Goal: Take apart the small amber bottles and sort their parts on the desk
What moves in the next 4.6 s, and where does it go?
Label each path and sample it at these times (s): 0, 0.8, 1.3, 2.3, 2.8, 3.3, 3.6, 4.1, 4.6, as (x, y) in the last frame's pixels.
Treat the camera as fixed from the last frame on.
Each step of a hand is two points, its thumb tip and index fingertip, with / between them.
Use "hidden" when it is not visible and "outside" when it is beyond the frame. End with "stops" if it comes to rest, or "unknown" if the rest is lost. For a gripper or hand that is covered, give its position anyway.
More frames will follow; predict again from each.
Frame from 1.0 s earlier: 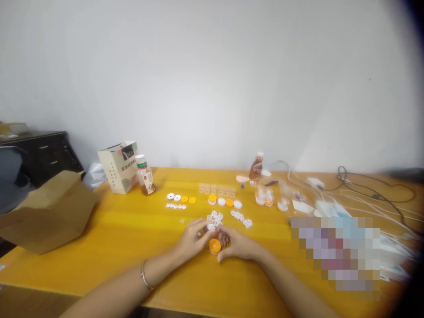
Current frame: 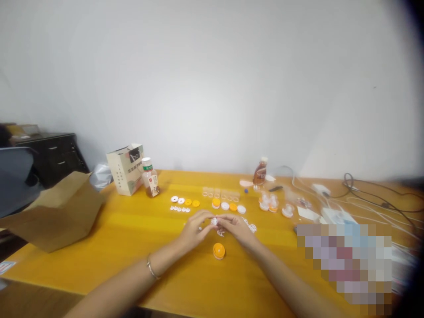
white plastic gear holder: (215, 222) (216, 228) (217, 227) (217, 222) (215, 220) (216, 220) (216, 222) (223, 220) (217, 221)
left hand: (215, 226)/(217, 219) (214, 230)/(219, 226) (215, 231)/(220, 225) (213, 228)/(214, 220) (211, 225)/(213, 217) (212, 225)/(218, 217) (216, 229)/(215, 219) (210, 230)/(210, 231) (219, 226)/(218, 229)
right hand: (218, 220)/(214, 220) (216, 225)/(212, 228) (218, 224)/(213, 225) (222, 218)/(222, 222) (218, 219)/(217, 221) (220, 218)/(217, 217) (217, 224)/(215, 225) (225, 216)/(225, 219) (221, 220)/(219, 222)

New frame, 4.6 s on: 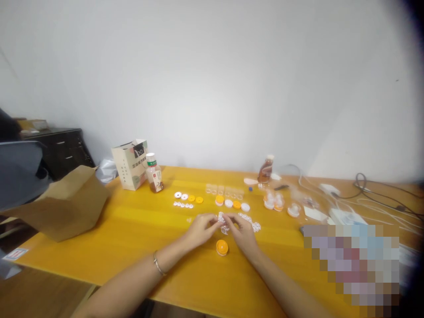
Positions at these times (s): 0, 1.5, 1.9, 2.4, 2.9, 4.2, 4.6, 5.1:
orange round cap: (222, 247) (222, 247) (222, 247) (222, 247) (222, 247) (222, 247) (222, 249) (236, 202)
white plastic gear holder: (221, 218) (228, 217) (220, 217) (221, 216) (221, 217) hidden (244, 226) (244, 226)
left hand: (222, 222)/(221, 226) (214, 215)/(215, 224) (213, 214)/(213, 223) (214, 214)/(214, 223) (219, 223)/(222, 225) (221, 257)/(221, 243) (220, 263)/(221, 245) (219, 261)/(221, 246)
right hand: (225, 217)/(222, 219) (227, 215)/(226, 216) (221, 217)/(219, 214) (223, 216)/(220, 212) (226, 219)/(221, 214) (233, 237)/(235, 231) (226, 255)/(226, 249) (235, 206)/(237, 203)

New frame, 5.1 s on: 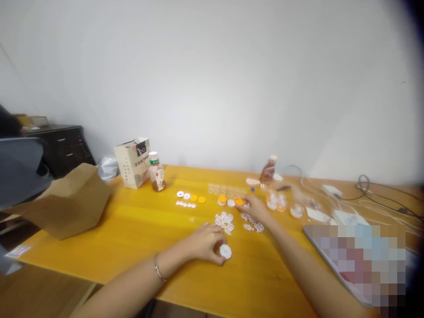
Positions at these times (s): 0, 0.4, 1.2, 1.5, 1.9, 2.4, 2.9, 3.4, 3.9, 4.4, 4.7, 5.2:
left hand: (223, 261)/(224, 247) (223, 260)/(225, 247) (226, 260)/(222, 246) (225, 249)/(222, 245) (223, 248)/(222, 248) (221, 246)/(219, 246) (201, 227)/(200, 231) (205, 232)/(203, 233) (227, 250)/(228, 250) (226, 248)/(224, 248) (229, 249)/(226, 248) (207, 226)/(201, 227)
right hand: (238, 206)/(240, 204) (230, 204)/(234, 202) (225, 257)/(226, 246) stops

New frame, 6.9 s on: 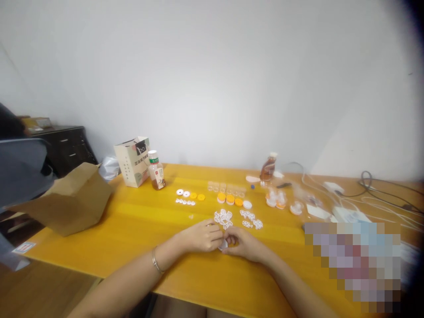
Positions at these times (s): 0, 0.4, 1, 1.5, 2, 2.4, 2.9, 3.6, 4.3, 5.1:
white ring disc: (223, 245) (224, 244) (222, 244) (222, 242) (224, 236) (223, 235) (189, 190) (188, 193) stops
clear plastic cup shell: (223, 249) (224, 249) (222, 248) (222, 248) (225, 239) (225, 239) (248, 210) (282, 205) hidden hidden
left hand: (220, 241)/(218, 241) (220, 242)/(218, 242) (215, 231)/(212, 230) (190, 213)/(188, 216) (208, 223)/(209, 223) (218, 237)/(220, 238) (187, 191)/(188, 193) (188, 193)/(187, 196) (229, 252)/(228, 252) (168, 193)/(169, 192)
right hand: (225, 250)/(227, 246) (226, 250)/(228, 246) (226, 251)/(225, 244) (226, 251)/(224, 242) (225, 243)/(224, 238) (224, 239)/(221, 233) (244, 209)/(243, 210) (279, 204)/(282, 198) (269, 205)/(271, 197) (272, 206)/(272, 199)

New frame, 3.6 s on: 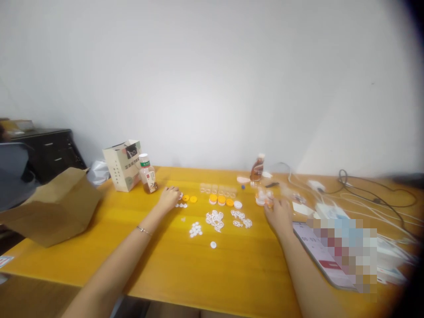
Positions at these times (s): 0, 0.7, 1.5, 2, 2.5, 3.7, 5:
small white wheel: (213, 245) hidden hidden (167, 203) (164, 206) stops
small clear jar with white insert: hidden hidden (263, 207) (264, 237) (225, 252) (217, 260) (216, 261)
left hand: (180, 195)/(179, 199) (219, 252)/(219, 252) (159, 196)/(161, 195) (167, 202)/(169, 200) (203, 265)/(205, 245) (215, 269)/(215, 264) (214, 270)/(213, 266)
right hand: (267, 203)/(269, 197) (257, 204)/(260, 196) (260, 205)/(261, 198) (256, 234)/(259, 230) (222, 252)/(228, 250) (214, 262)/(216, 249) (211, 263)/(212, 258)

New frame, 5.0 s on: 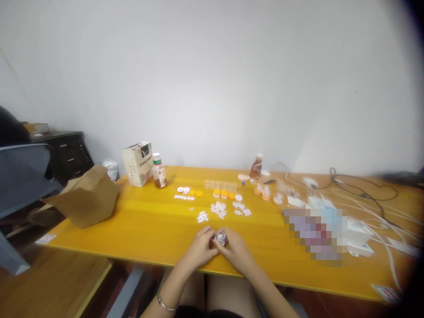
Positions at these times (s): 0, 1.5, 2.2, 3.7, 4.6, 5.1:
white plastic gear holder: hidden (220, 236) (220, 237) (217, 213) (217, 206) (218, 209)
right hand: (217, 241)/(217, 237) (218, 239)/(221, 238) (219, 238)/(221, 237) (226, 218)/(221, 218) (217, 205)/(213, 207) (220, 208)/(217, 212)

